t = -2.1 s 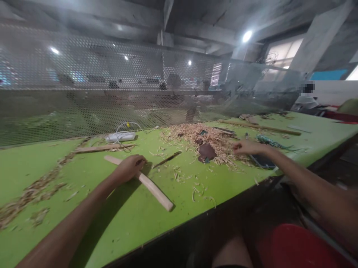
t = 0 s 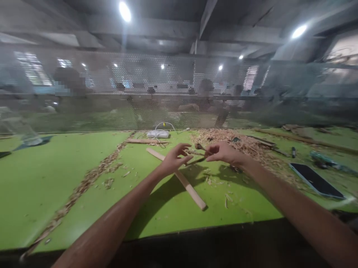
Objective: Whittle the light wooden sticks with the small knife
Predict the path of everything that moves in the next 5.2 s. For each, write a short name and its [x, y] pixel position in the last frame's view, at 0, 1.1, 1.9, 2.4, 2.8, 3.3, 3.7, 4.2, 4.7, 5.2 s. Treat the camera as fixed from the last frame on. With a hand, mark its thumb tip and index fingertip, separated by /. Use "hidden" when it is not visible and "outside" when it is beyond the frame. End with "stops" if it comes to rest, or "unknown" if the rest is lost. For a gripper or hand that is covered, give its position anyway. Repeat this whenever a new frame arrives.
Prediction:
thin light wooden stick: [196, 153] [192, 149] stops
thin stick with dark tip: [202, 148] [206, 146] [210, 147] [209, 144] [208, 147] [209, 144] stops
left hand: [192, 156]/[191, 151] [184, 151]/[181, 150] [183, 150]/[180, 153] [182, 152]/[179, 153] [180, 152]/[180, 151] [181, 153]/[178, 151] [181, 152]/[178, 150] [182, 151]/[178, 151] [179, 152]/[179, 153] [181, 150]/[177, 150]
right hand: [204, 161]/[208, 158] [201, 149]/[207, 151] [203, 145]/[210, 147] [203, 148]/[206, 147] [200, 147]/[209, 148] [200, 146]/[209, 147] stops

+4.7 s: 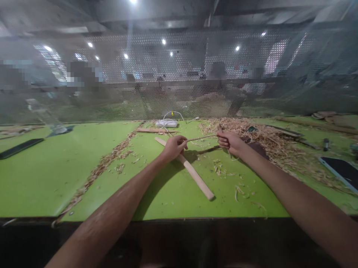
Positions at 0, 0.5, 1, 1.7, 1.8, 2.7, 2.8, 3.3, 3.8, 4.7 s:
right hand: [213, 132]/[224, 134] [212, 135]/[221, 134] [211, 137]/[219, 137] [211, 139]/[216, 138] [211, 140]/[216, 139] [210, 141]/[216, 139] [211, 141]/[216, 139] [211, 141]/[217, 139] [210, 141]/[216, 141] [209, 140]/[214, 141]

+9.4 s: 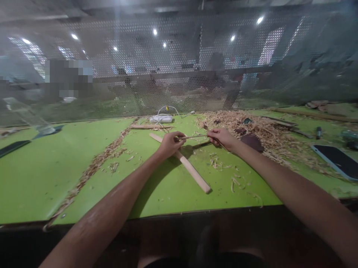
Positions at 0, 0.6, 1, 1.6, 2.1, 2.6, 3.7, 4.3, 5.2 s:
thin stick with dark tip: [211, 134] [210, 134] [210, 134] [211, 134] [209, 134] [204, 135] [197, 140] [197, 140] [195, 137]
right hand: [203, 133]/[210, 138] [202, 133]/[209, 139] [202, 133]/[209, 139] [203, 133]/[209, 138] [203, 133]/[206, 139] [199, 136]/[208, 144] [193, 143]/[195, 149] [193, 142]/[192, 145] [203, 138]/[198, 137]

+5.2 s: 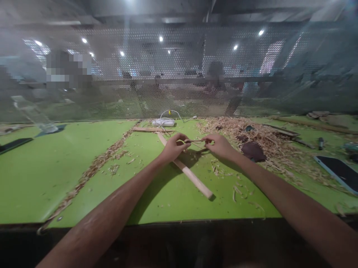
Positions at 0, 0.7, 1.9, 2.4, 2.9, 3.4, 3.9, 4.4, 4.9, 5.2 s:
thin light wooden stick: [195, 141] [187, 130] [186, 127] [186, 123] [188, 127] [194, 134] [199, 141] [199, 138] [194, 141] [194, 141]
thin stick with dark tip: [197, 142] [190, 141] [207, 130] [200, 144] [197, 138] [198, 140] [199, 144] [199, 141] [195, 144] [195, 144]
left hand: [192, 144]/[188, 142] [175, 134]/[172, 132] [182, 134]/[178, 136] [182, 135]/[183, 137] [188, 139]/[186, 143] [191, 143]/[189, 146] [195, 147]/[194, 151] [191, 139]/[188, 146] [188, 135]/[180, 144] [186, 135]/[180, 144]
right hand: [205, 144]/[199, 143] [200, 147]/[197, 149] [211, 133]/[212, 138] [210, 136]/[208, 137] [205, 138]/[204, 138] [201, 137]/[202, 145] [201, 137]/[206, 142] [206, 135]/[211, 140] [201, 138]/[212, 147] [202, 137]/[212, 148]

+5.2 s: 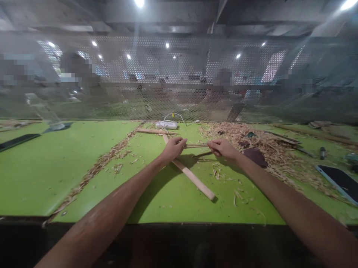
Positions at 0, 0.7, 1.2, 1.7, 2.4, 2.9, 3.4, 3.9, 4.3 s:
right hand: [205, 141]/[214, 152] [203, 143]/[210, 150] [203, 145]/[208, 150] [202, 145]/[208, 150] [202, 146]/[205, 148] [202, 148]/[205, 146] [202, 145]/[205, 148] [202, 147]/[205, 145] [202, 146]/[205, 149]

